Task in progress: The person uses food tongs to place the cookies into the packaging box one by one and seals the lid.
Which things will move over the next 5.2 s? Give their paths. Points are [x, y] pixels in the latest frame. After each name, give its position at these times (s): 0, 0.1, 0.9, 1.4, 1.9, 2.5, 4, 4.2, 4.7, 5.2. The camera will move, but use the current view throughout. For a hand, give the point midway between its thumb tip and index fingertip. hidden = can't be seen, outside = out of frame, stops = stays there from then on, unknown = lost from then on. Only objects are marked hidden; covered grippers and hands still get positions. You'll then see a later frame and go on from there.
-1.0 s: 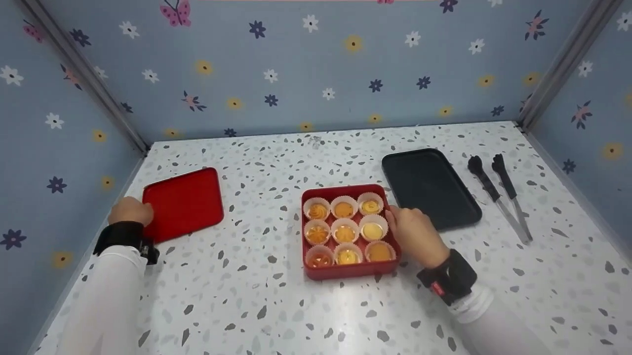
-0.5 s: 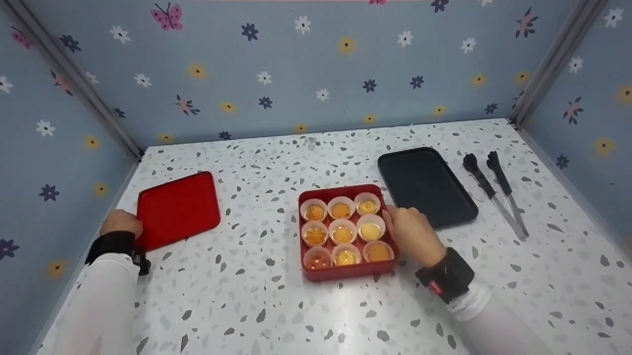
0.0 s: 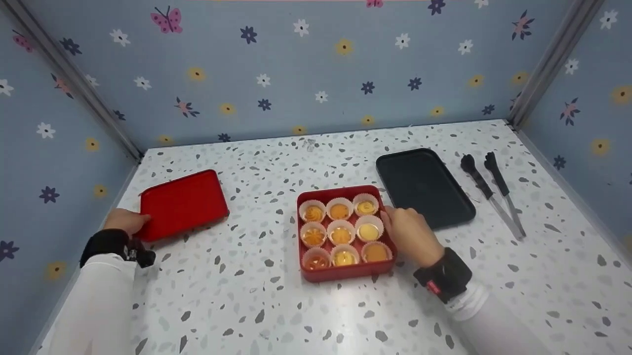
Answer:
red square box lid: [184, 205] [185, 203] [233, 154] [303, 161] [356, 195] [344, 198] [346, 223] [346, 225] [346, 225] hidden
left hand: [140, 215] [143, 211] [196, 164] [257, 170] [289, 194] [285, 180] [300, 211] stops
right hand: [373, 214] [373, 213] [374, 212] [379, 189] [390, 191] [387, 196] [380, 228] stops

